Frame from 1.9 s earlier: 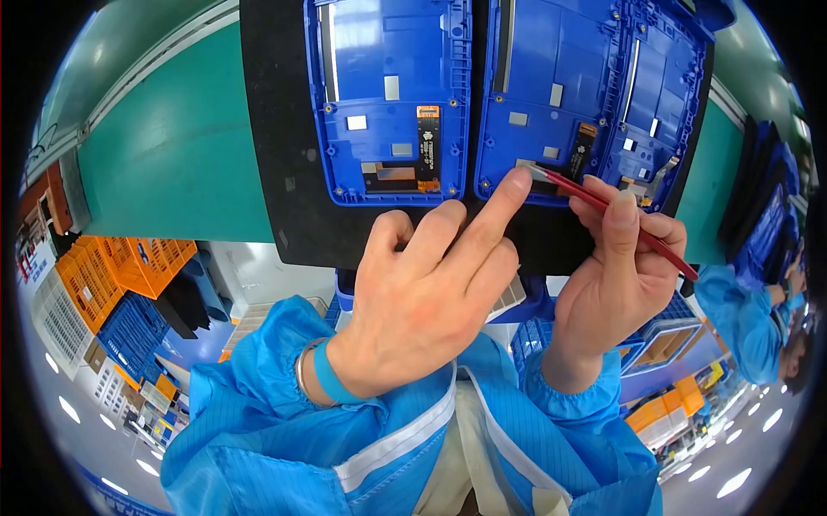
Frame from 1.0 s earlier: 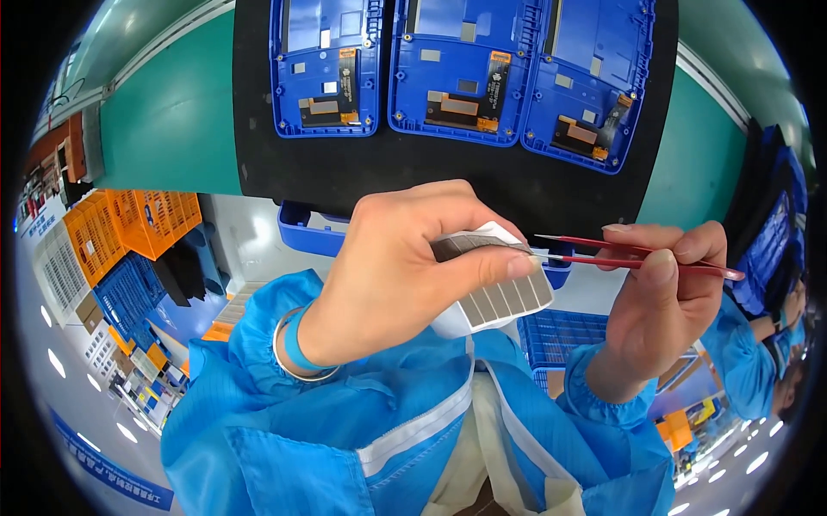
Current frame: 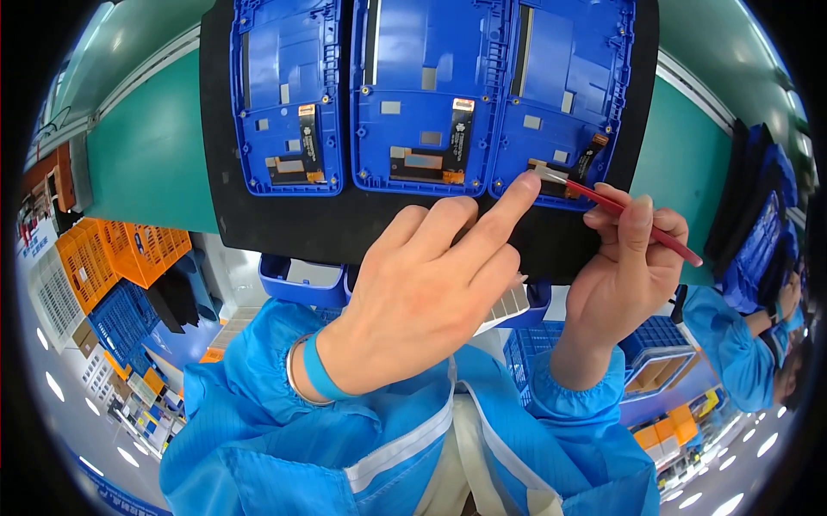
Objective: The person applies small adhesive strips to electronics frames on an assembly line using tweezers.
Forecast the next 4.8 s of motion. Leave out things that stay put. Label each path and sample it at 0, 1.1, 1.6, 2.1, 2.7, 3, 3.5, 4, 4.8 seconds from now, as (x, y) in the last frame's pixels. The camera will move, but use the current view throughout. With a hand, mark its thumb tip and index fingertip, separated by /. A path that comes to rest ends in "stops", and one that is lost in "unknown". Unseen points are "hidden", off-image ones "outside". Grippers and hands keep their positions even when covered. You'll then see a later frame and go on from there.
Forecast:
red tweezers: (623, 213) (649, 217) (641, 222) (704, 249) (734, 264) (715, 231) (712, 244) (702, 283) (637, 273)
white sheet of gray adhesive strips: (509, 303) (510, 290) (253, 239) (654, 350) (637, 238) (638, 240) (575, 337) (432, 316) (440, 313)
black foam tray with blue frames: (426, 123) (426, 123) (422, 94) (684, 205) (675, 178) (671, 177) (686, 161) stops
left hand: (492, 288)/(488, 272) (486, 270)/(485, 255) (178, 163)/(190, 128) (668, 311)/(655, 295) (650, 186)/(629, 200) (650, 201)/(627, 203) (575, 316)/(560, 284) (455, 313)/(456, 244) (491, 299)/(480, 280)
right hand: (647, 205)/(652, 212) (661, 205)/(660, 209) (617, 194)/(630, 179) (743, 311)/(752, 300) (727, 250)/(734, 247) (711, 226)/(727, 221) (728, 234)/(719, 206) (731, 256)/(665, 226) (599, 279)/(665, 239)

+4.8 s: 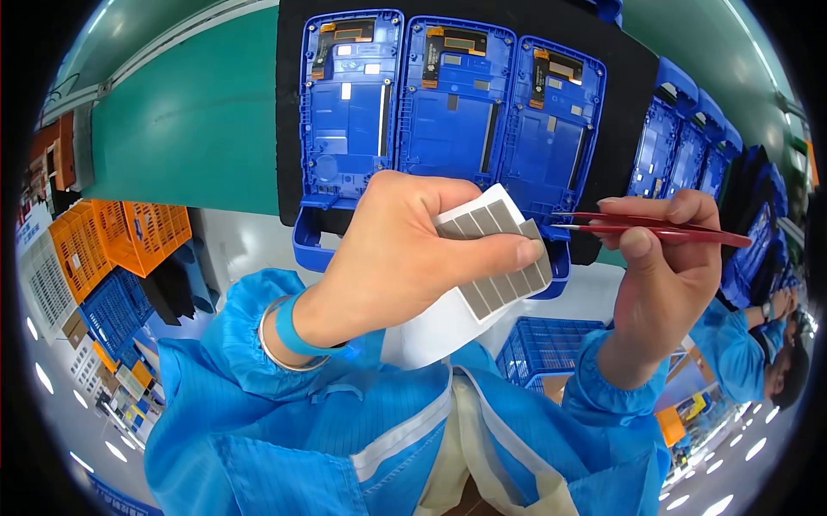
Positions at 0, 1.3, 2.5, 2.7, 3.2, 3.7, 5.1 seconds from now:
red tweezers: (653, 227) (647, 120) (643, 113) (643, 114) (672, 145) (643, 152) (587, 89)
white sheet of gray adhesive strips: (481, 268) (550, 184) (536, 177) (535, 176) (524, 181) (478, 183) (363, 237)
small gray adhesive strip: (530, 230) (591, 72) (581, 73) (581, 73) (581, 74) (581, 74) hidden
small gray adhesive strip: hidden hidden hidden hidden hidden (535, 144) (490, 51)
left hand: (531, 251)/(516, 240) (540, 197)/(525, 178) (532, 172)/(519, 152) (533, 171)/(521, 151) (546, 160)/(538, 134) (544, 166)/(510, 153) (439, 152)/(423, 131)
right hand: (623, 230)/(673, 201) (652, 110)/(656, 110) (631, 96)/(642, 103) (632, 97)/(643, 106) (685, 144)/(691, 136) (630, 137)/(655, 131) (571, 71)/(589, 81)

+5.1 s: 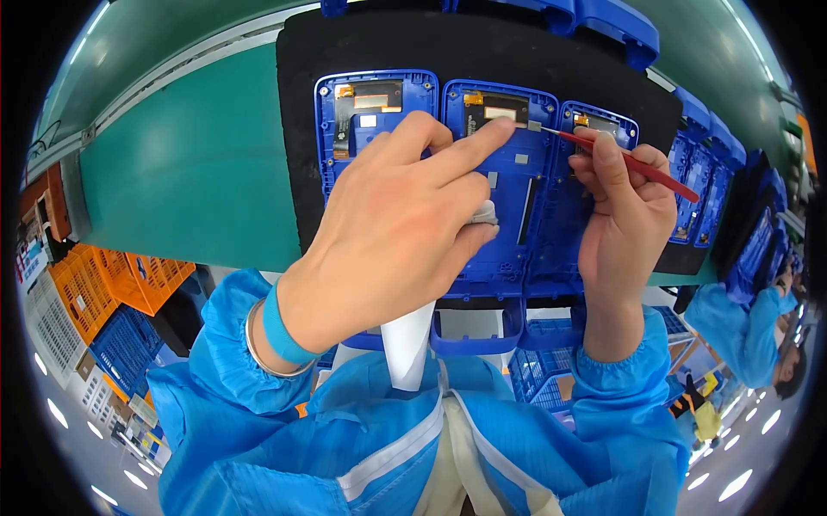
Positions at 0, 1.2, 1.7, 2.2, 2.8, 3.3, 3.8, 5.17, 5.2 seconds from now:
red tweezers: (623, 159) (619, 154) (635, 259) (572, 278) (563, 164) (519, 130) (519, 128) (675, 261) (684, 268)
white sheet of gray adhesive strips: (413, 329) (416, 328) (427, 284) (389, 295) (363, 291) (364, 291) (364, 288) (376, 376) (406, 393)
black foam tray with blue frames: (485, 155) (485, 155) (485, 155) (485, 155) (485, 155) (485, 155) (485, 155) (523, 196) (547, 203)
small gray adhesive strip: hidden hidden hidden (437, 270) (458, 129) (412, 104) (411, 104) hidden hidden
left hand: (479, 232)/(464, 216) (480, 225)/(463, 213) (486, 288)/(460, 243) (438, 293)/(418, 262) (390, 253)/(369, 229) (386, 224)/(364, 202) (383, 223)/(363, 204) (323, 324)/(318, 261) (342, 356)/(348, 307)
right hand: (611, 143)/(623, 145) (599, 134)/(616, 138) (628, 252)/(661, 229) (530, 264)/(600, 245) (539, 146)/(559, 143) (487, 107)/(517, 110) (481, 108)/(509, 106) (654, 250)/(654, 255) (660, 256)/(660, 260)

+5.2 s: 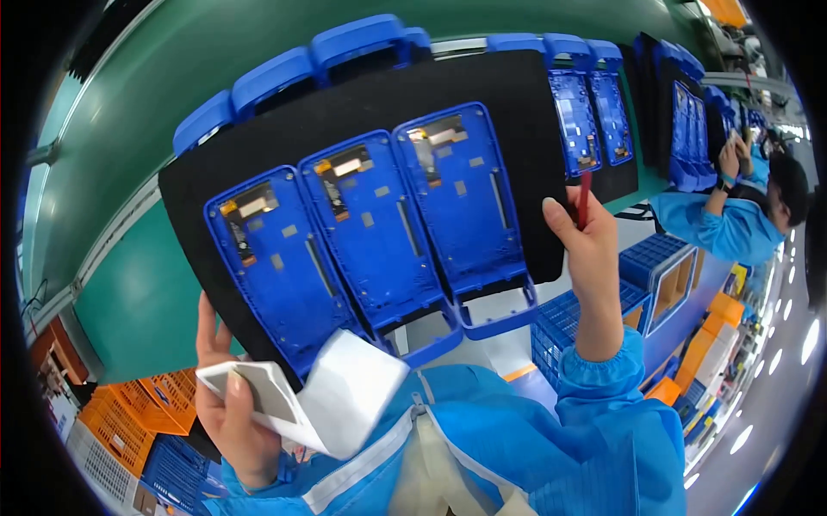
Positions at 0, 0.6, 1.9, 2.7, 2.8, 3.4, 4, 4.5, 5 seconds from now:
red tweezers: (584, 200) (678, 159) (537, 196) (517, 215) (517, 214) (527, 222) (483, 241) (477, 242) (476, 240)
white sheet of gray adhesive strips: (297, 393) (563, 233) (412, 282) (402, 287) (402, 288) (407, 294) (433, 288) (436, 288) (440, 287)
black foam tray with blue frames: (372, 219) (586, 154) (576, 146) stops
small gray adhesive strip: hidden hidden (453, 252) (437, 256) (438, 256) (446, 240) (414, 213) stops
left hand: (238, 368)/(242, 341) (558, 204)/(547, 202) (440, 257)/(424, 255) (419, 258)/(411, 261) (421, 259)/(412, 261) (429, 274)/(413, 271) (428, 294)/(415, 288) stops
right hand: (548, 203)/(555, 206) (671, 159)/(680, 152) (514, 209)/(535, 172) (496, 223)/(522, 196) (493, 224)/(518, 196) (502, 227)/(528, 213) (458, 227)/(486, 230) (449, 231)/(478, 231) (448, 229)/(476, 228)

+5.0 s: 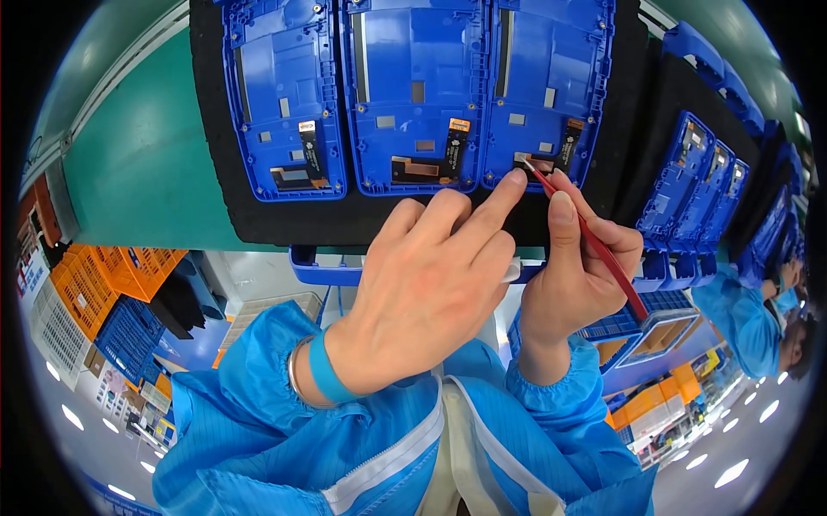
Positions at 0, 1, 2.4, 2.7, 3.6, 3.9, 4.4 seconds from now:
red tweezers: (588, 235) (588, 234) (606, 297) (591, 290) (485, 264) (473, 258) (468, 255)
white sheet of gray adhesive strips: (512, 270) (514, 264) (412, 287) (405, 283) (405, 279) (410, 280) (419, 282)
small gray adhesive strip: hidden hidden (468, 283) (446, 284) (394, 172) (386, 161) (383, 160)
left hand: (491, 270)/(483, 263) (492, 266)/(482, 260) (450, 282)/(432, 258) (441, 279)/(425, 258) (383, 290)/(368, 278) (387, 289)/(378, 277) (385, 288)/(377, 278)
right hand: (559, 202)/(593, 220) (558, 200)/(592, 217) (559, 293)/(619, 271) (543, 285)/(602, 270) (458, 231)/(500, 256) (445, 216)/(486, 243) (441, 211)/(480, 236)

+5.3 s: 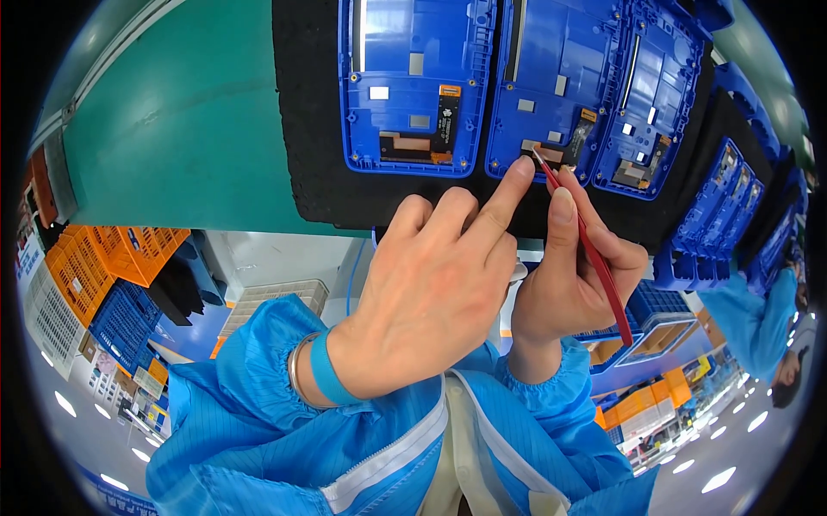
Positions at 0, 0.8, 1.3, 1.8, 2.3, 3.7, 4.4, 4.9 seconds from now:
red tweezers: (588, 245) (624, 309) (617, 305) (590, 314) (521, 254) (473, 228) (700, 172) (680, 130)
white sheet of gray adhesive strips: (518, 271) (444, 280) (454, 293) (425, 288) (385, 258) (395, 255) (323, 140) (288, 162)
black foam tray with blue frames: (523, 106) (523, 106) (523, 106) (523, 106) (523, 106) (523, 106) (517, 79) (541, 51)
small gray adhesive strip: hidden hidden hidden (473, 283) (437, 146) (401, 137) hidden hidden
left hand: (476, 278)/(477, 267) (471, 288)/(452, 260) (478, 293)/(458, 271) (450, 285)/(431, 271) (374, 263)/(363, 249) (371, 259)/(356, 248) (277, 87)/(296, 56) (202, 74)/(245, 43)
right hand: (558, 203)/(597, 227) (603, 306)/(662, 291) (580, 302)/(636, 286) (547, 305)/(608, 301) (491, 216)/(541, 249) (438, 187)/(488, 219) (687, 181)/(692, 168) (681, 155)/(676, 145)

